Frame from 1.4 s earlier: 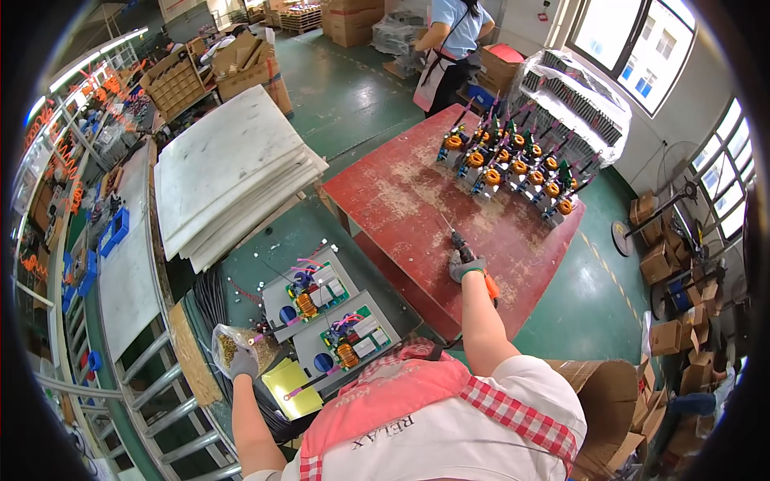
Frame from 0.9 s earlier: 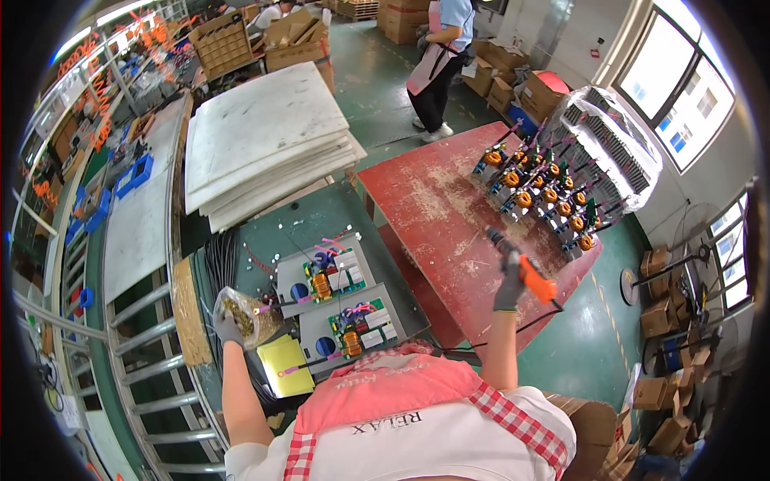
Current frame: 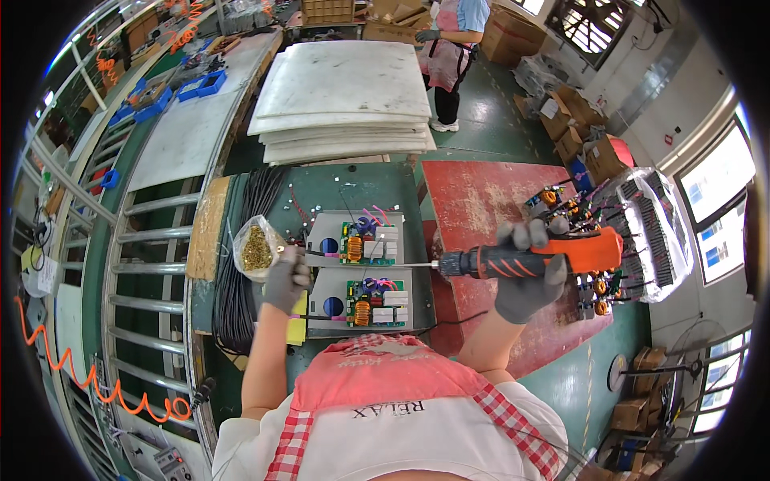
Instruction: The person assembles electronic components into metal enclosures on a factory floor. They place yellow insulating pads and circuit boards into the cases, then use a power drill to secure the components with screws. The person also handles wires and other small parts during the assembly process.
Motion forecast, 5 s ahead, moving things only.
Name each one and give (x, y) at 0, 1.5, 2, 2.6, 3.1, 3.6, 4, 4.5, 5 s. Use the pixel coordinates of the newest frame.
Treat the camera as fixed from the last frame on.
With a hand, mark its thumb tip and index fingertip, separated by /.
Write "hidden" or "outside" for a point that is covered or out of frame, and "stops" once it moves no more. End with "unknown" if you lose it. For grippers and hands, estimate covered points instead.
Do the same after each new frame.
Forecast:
orange and black electric screwdriver: (529, 259) (401, 243) (381, 238) (359, 251) (387, 232) (468, 257) (473, 282) (468, 326) (480, 338)
left hand: (291, 246)/(299, 252) (325, 279)/(331, 285) (363, 291)/(351, 287) (362, 294)/(350, 289) (344, 283)/(342, 283) (362, 287)/(372, 287) (355, 295)/(366, 298) (357, 318)/(368, 321) (394, 339)/(402, 339)
right hand: (560, 263)/(559, 220) (385, 236)/(391, 214) (364, 236)/(369, 217) (340, 268)/(338, 254) (362, 245)/(366, 221) (450, 257)/(462, 230) (456, 282)/(468, 255) (459, 324)/(469, 294) (476, 338)/(485, 308)

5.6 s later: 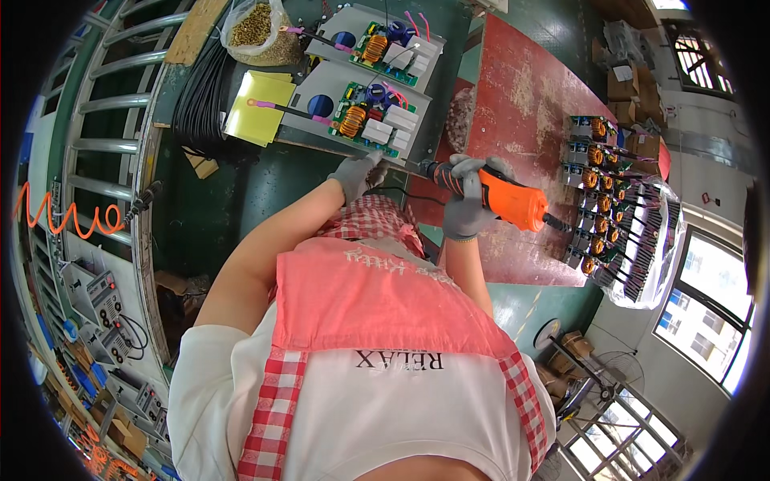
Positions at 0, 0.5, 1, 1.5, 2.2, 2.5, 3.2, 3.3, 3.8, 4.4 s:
orange and black electric screwdriver: (484, 190) (472, 177) (468, 148) (453, 147) (494, 166) (469, 160) (470, 123) (457, 121) (437, 87) (387, 82)
left hand: (380, 154)/(382, 159) (383, 150)/(385, 151) (385, 148)/(387, 147) (385, 148)/(386, 147) (369, 160)/(380, 166) (349, 133)/(357, 144) (337, 106)/(349, 119) (337, 104)/(347, 119) (323, 105)/(336, 114) (314, 142)/(323, 144)
right hand: (470, 173)/(493, 157) (439, 166)/(457, 144) (433, 150)/(438, 127) (413, 153)/(417, 130) (468, 157)/(485, 124) (452, 158)/(479, 121) (435, 120)/(453, 76) (436, 114)/(448, 81) (407, 81)/(408, 62) (359, 85)/(368, 55)

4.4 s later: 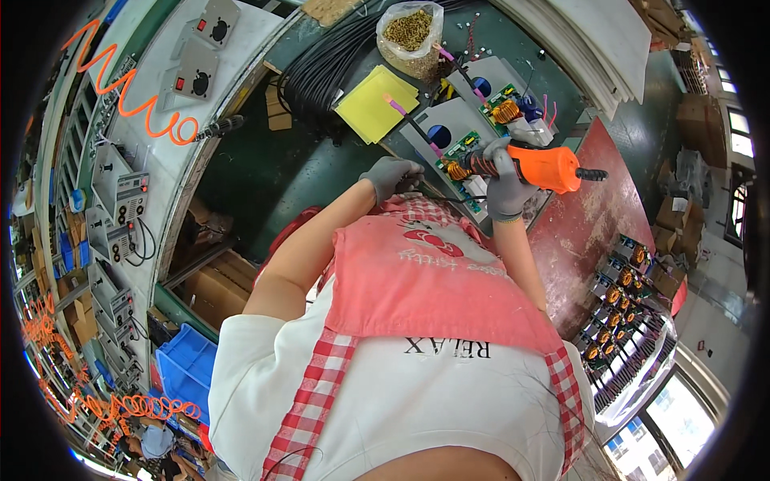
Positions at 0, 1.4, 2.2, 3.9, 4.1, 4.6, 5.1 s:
orange and black electric screwdriver: (520, 165) (494, 164) (562, 242) (578, 224) (579, 219) (572, 193) (611, 258)
left hand: (415, 164)/(421, 169) (427, 152)/(427, 162) (433, 161)/(443, 169) (425, 160)/(434, 175) (422, 153)/(429, 169) (424, 151)/(424, 169) (442, 164)/(450, 164)
right hand: (498, 154)/(516, 133) (455, 164)/(463, 146) (554, 234)/(586, 203) (571, 205)/(587, 202) (568, 199)/(584, 194) (551, 179)/(564, 171) (602, 242)/(628, 223)

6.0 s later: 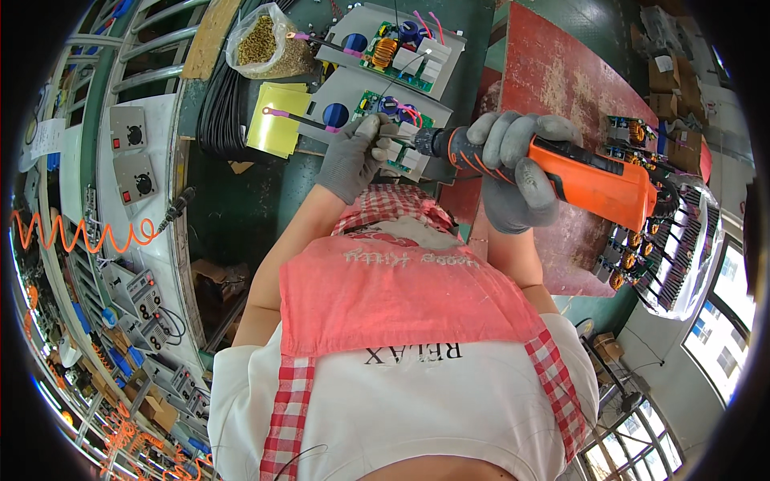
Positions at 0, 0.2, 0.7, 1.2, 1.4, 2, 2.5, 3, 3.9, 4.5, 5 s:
orange and black electric screwdriver: (541, 168) (547, 163) (531, 131) (503, 59) (491, 3) outside outside (532, 5) (534, 125) (537, 134) (544, 127)
left hand: (371, 116)/(385, 118) (374, 114)/(389, 116) (367, 99)/(383, 98) (365, 78)/(386, 89) (371, 54)/(382, 71) (397, 41)/(385, 38) (397, 42)/(385, 39) (366, 37)/(370, 31) (381, 94)/(388, 102) (385, 94)/(388, 107) (353, 122)/(363, 117)
right hand: (520, 169)/(547, 124) (529, 166)/(554, 123) (516, 139)/(544, 87) (486, 55)/(508, 15) outside outside outside outside (516, 109)/(543, 81) (526, 125)/(555, 93) (518, 100)/(545, 90)

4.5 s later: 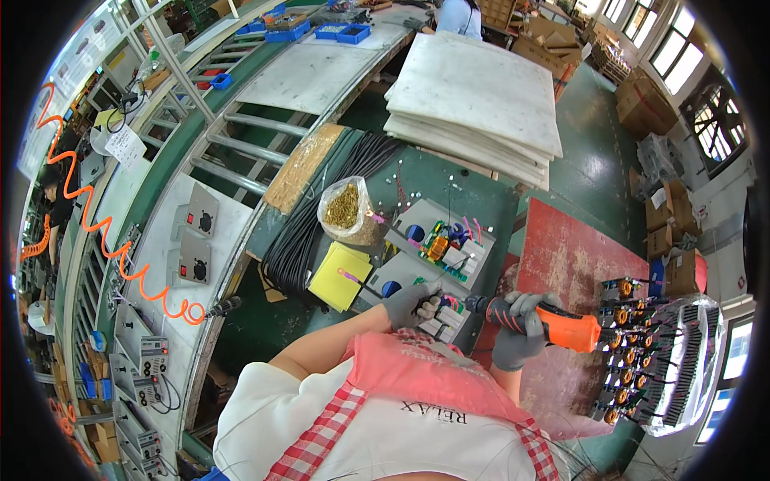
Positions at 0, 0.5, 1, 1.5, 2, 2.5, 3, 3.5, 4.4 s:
orange and black electric screwdriver: (535, 321) (543, 312) (528, 291) (500, 263) (518, 280) (506, 292) (488, 281) (469, 239) (451, 224)
left hand: (436, 284)/(436, 294) (410, 300)/(416, 298) (391, 291)/(399, 289) (399, 291)/(405, 291) (401, 294)/(407, 291) (410, 273)/(419, 280) (398, 266)/(405, 272) (399, 272)/(410, 275) (378, 286)/(389, 282)
right hand: (529, 317)/(549, 294) (528, 295)/(546, 285) (511, 276)/(528, 268) (474, 264)/(480, 255) (494, 274)/(507, 254) (491, 297)/(506, 270) (482, 286)/(496, 255) (452, 237)/(463, 213) (428, 234)/(429, 217)

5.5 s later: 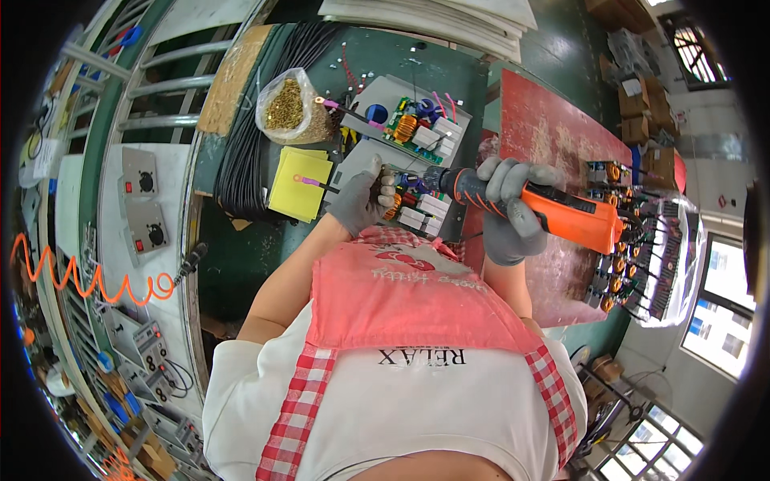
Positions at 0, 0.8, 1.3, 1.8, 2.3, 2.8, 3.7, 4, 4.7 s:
orange and black electric screwdriver: (529, 204) (526, 186) (530, 162) (539, 116) (528, 109) (516, 79) (542, 247) (542, 254) (542, 254)
small yellow-handled cutters: (346, 139) (346, 139) (346, 139) (346, 139) (347, 145) (327, 151) (285, 166) (275, 191) hidden
left hand: (375, 157)/(387, 171) (382, 156)/(393, 166) (387, 149)/(404, 159) (361, 139)/(368, 147) (346, 133)/(345, 150) (341, 140)/(335, 146) (268, 156)/(283, 152) (279, 180)/(282, 173) (343, 213)/(348, 209)
right hand: (514, 209)/(538, 175) (514, 190)/(534, 159) (532, 163)/(546, 132) (516, 106)/(533, 98) (498, 102)/(511, 93) (487, 82)/(496, 72) (543, 235)/(542, 232) (490, 203)/(485, 201) (326, 196)/(337, 200)

